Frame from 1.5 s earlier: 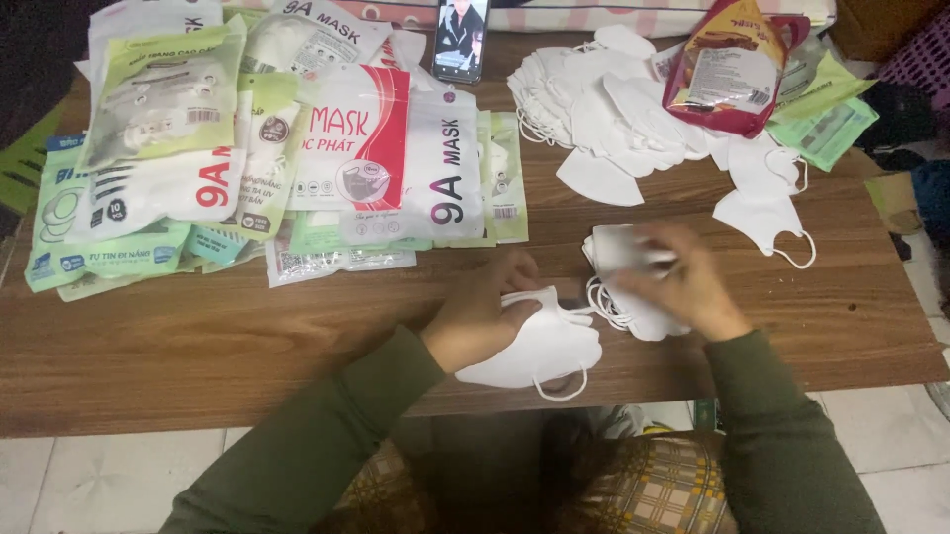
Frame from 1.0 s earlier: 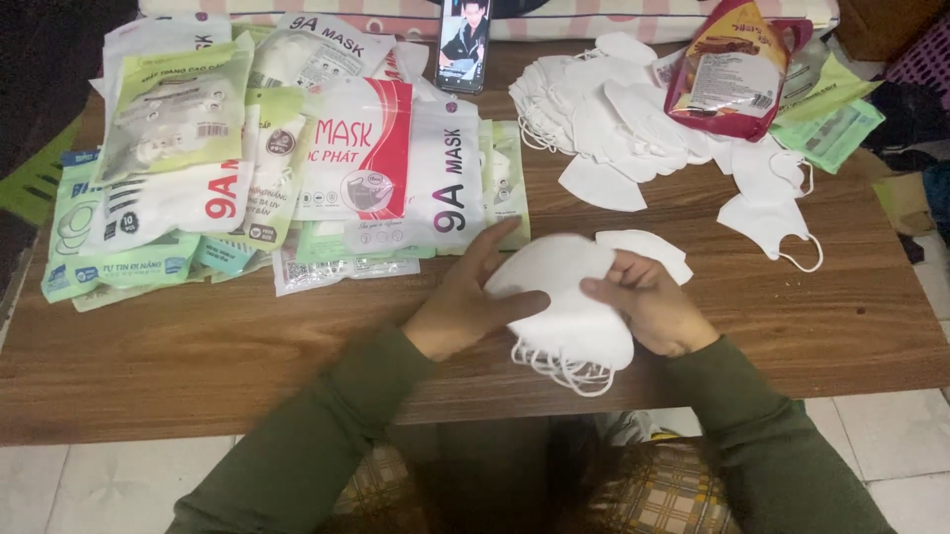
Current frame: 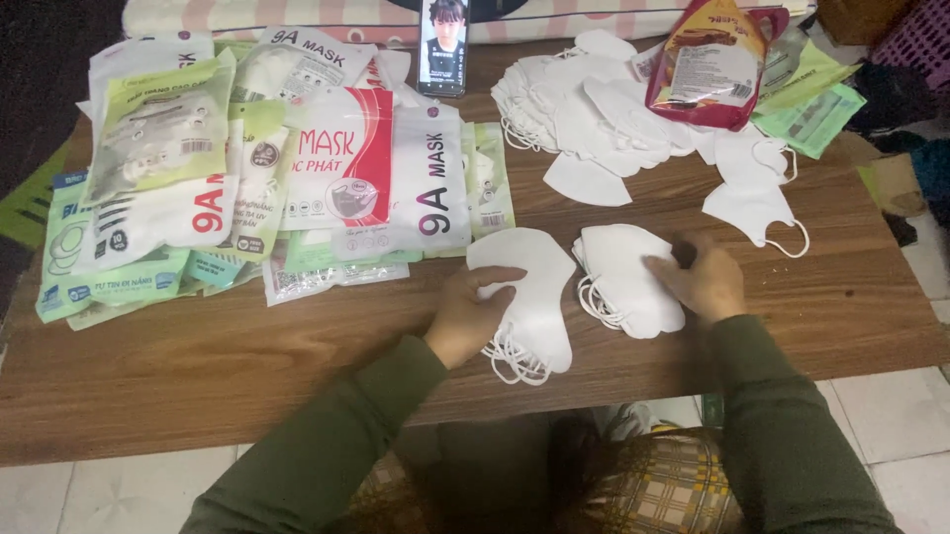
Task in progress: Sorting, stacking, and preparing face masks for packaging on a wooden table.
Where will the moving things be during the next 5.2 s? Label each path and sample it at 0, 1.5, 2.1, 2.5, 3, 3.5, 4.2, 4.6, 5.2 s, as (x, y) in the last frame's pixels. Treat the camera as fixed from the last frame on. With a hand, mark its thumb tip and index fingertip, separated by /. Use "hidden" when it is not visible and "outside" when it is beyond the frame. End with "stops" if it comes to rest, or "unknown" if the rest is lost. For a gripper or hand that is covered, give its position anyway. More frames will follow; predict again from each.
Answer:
stack of white masks: (527, 301) (539, 310) (537, 313) (534, 310) (540, 322) (540, 316) (530, 316) (533, 315) (524, 308)
white folded mask: (629, 277) (543, 302) hidden hidden hidden hidden hidden hidden hidden
white folded mask: hidden (635, 278) (634, 275) (655, 244) (568, 300) (546, 306) hidden hidden hidden
white folded mask: hidden hidden hidden hidden hidden hidden (624, 272) (626, 271) (605, 271)
left hand: (514, 287)/(527, 273) (527, 270)/(521, 282) (528, 272)/(523, 285) (519, 277)/(525, 285) (535, 262)/(540, 285) (531, 267)/(531, 288) (528, 274)/(520, 287) (524, 288)/(521, 285) (514, 251)/(527, 264)
right hand: (656, 259)/(682, 238) (653, 245)/(661, 233) (644, 264)/(671, 240) (690, 220)/(698, 221) (594, 267)/(597, 268) (583, 271)/(583, 266) (625, 265)/(661, 233) (628, 267)/(650, 249) (615, 255)/(627, 222)

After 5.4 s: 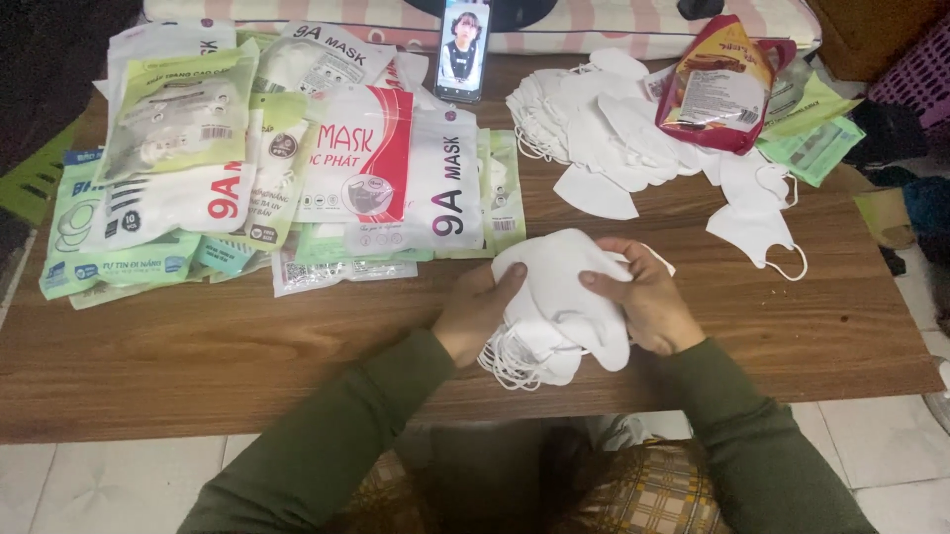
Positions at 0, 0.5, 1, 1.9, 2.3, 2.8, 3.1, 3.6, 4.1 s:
white folded mask: (572, 291) (544, 294) hidden hidden hidden hidden hidden hidden hidden
white folded mask: hidden hidden (632, 287) (644, 271) (587, 284) (543, 296) (540, 299) hidden hidden
left hand: (530, 261)/(537, 274) (528, 261)/(529, 271) (512, 257)/(515, 259) (513, 260)/(514, 261) (522, 258)/(521, 258) (527, 263)/(526, 260) (519, 272)/(495, 230) (517, 283)/(532, 264) (515, 287)/(532, 271)
right hand: (582, 277)/(600, 242) (556, 280)/(573, 241) (626, 279)/(661, 242) (642, 266)/(673, 237) (591, 265)/(599, 244) (544, 277)/(555, 258) (566, 275)/(569, 254) (615, 264)/(623, 249) (635, 279)/(674, 249)

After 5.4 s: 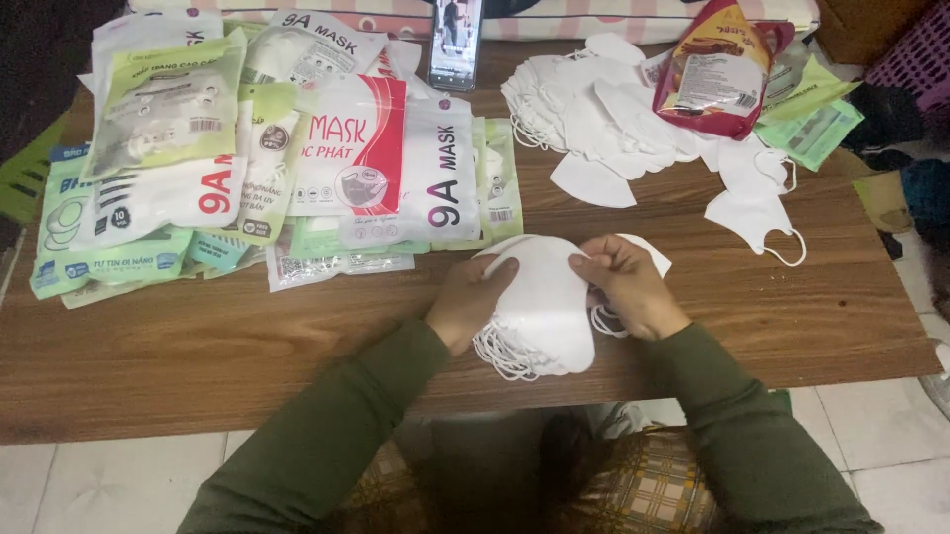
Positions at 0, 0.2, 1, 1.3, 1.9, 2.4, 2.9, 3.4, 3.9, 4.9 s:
white folded mask: hidden (624, 282) (626, 281) (630, 269) (641, 252) (590, 289) (640, 267) (564, 297) (549, 303) hidden
left hand: (525, 255)/(528, 262) (520, 257)/(523, 262) (524, 265)/(525, 272) (521, 264)/(525, 271) (520, 261)/(520, 268) (526, 245)/(529, 257) (514, 240)/(526, 256) (520, 234)/(535, 253) (533, 254)/(528, 265) (528, 260)/(521, 268)
right hand: (574, 261)/(579, 259) (629, 248)/(637, 238) (658, 266)/(664, 250) (669, 249)/(673, 240) (696, 221)/(697, 217) (613, 256)/(609, 249) (632, 240)/(635, 235) (586, 262)/(583, 259) (577, 265)/(575, 262) (661, 241)/(676, 234)

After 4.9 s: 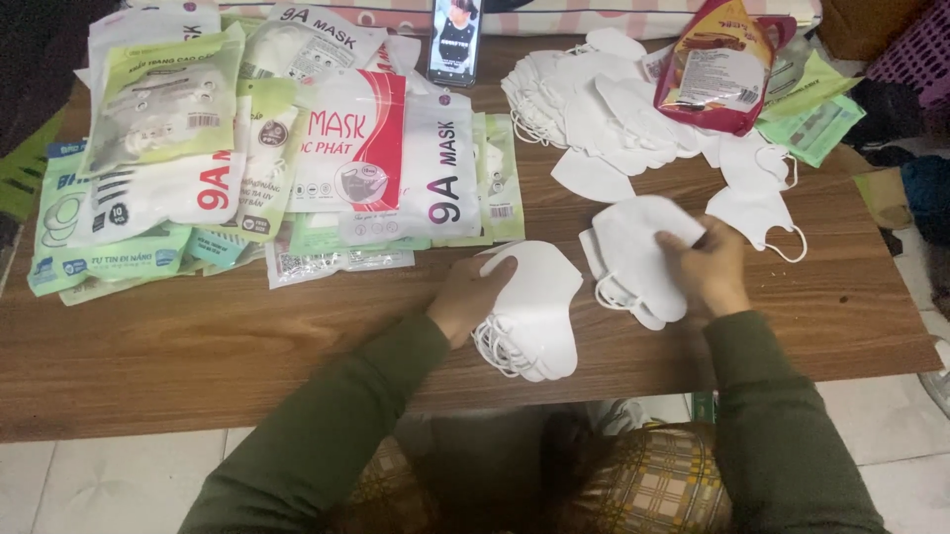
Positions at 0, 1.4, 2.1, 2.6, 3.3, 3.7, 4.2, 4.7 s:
stack of white masks: (531, 310) (529, 309) (529, 302) (537, 306) (495, 260) (491, 292) (462, 276) (441, 287)
white folded mask: (647, 252) (535, 304) hidden hidden hidden hidden hidden hidden
white folded mask: hidden (619, 267) (606, 266) (551, 292) hidden hidden hidden hidden
small stack of white masks: hidden hidden hidden hidden (553, 296) (633, 282) (656, 279) (654, 274)
left hand: (524, 256)/(517, 264) (517, 268)/(518, 264) (526, 244)/(523, 243) (545, 261)/(530, 250) (468, 226)/(449, 196) (468, 263)/(456, 234) (438, 250)/(430, 224) (416, 264)/(405, 237)
right hand: (658, 238)/(673, 230) (632, 251)/(664, 230) (610, 244)/(621, 225) (541, 268)/(554, 251) (489, 342)/(493, 290) (595, 309)/(581, 276) (625, 303)/(614, 272) (627, 297)/(616, 268)

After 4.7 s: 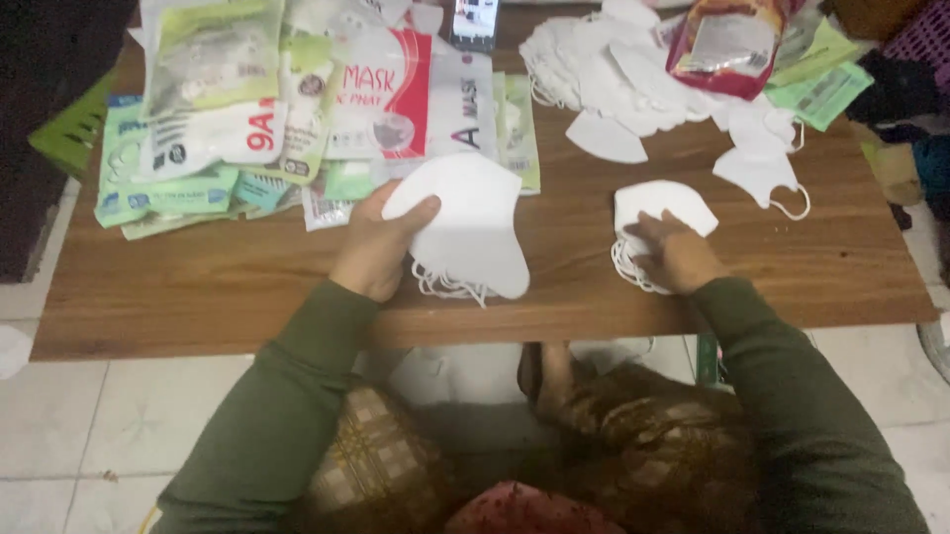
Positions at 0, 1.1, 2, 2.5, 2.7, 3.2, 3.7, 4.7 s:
stack of white masks: (463, 225) (532, 324) (591, 260) (585, 267) (586, 258) (587, 246) stops
small stack of white masks: (661, 225) (782, 288) (755, 206) (762, 185) (685, 158) stops
loose bunch of white masks: hidden hidden hidden hidden (639, 63) (617, 59) (579, 97) (583, 103)
left hand: (442, 200)/(431, 180) (516, 295)/(517, 279) (570, 246)/(542, 205) (567, 235)/(572, 225) (569, 224)/(577, 212) (565, 217)/(575, 207) (566, 222)/(579, 215) (567, 221)/(580, 212)
right hand: (635, 259)/(626, 232) (706, 324)/(703, 297) (665, 246)/(660, 233) (679, 213)/(670, 203) (690, 160)/(686, 147) (611, 99)/(625, 61) (580, 125)/(580, 102) (638, 131)/(646, 125)

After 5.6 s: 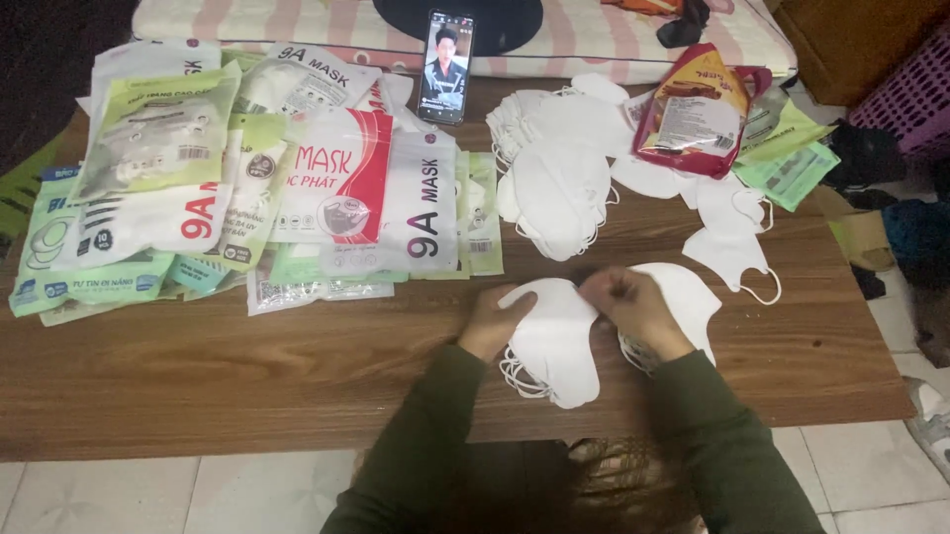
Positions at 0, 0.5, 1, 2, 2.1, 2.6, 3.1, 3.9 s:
stack of white masks: (554, 341) (551, 353) (553, 357) (548, 386) (548, 384) (542, 382) (540, 365) (530, 362)
white folded mask: hidden (547, 191) (549, 257) (551, 380) hidden hidden hidden hidden
white folded mask: hidden hidden hidden (602, 281) (635, 287) (548, 362) (543, 358) hidden
left hand: (540, 295)/(539, 298) (537, 306)/(539, 312) (539, 309)/(540, 317) (539, 339)/(539, 345) (540, 338)/(539, 342) (501, 301)/(528, 317) (531, 322)/(526, 338) (511, 320)/(520, 319)
right hand: (583, 290)/(585, 290) (550, 234)/(569, 187) (594, 248)/(588, 234) (623, 267)/(627, 258) (659, 268)/(661, 260) (566, 325)/(571, 322) (572, 251)/(581, 252) (597, 209)/(600, 189)

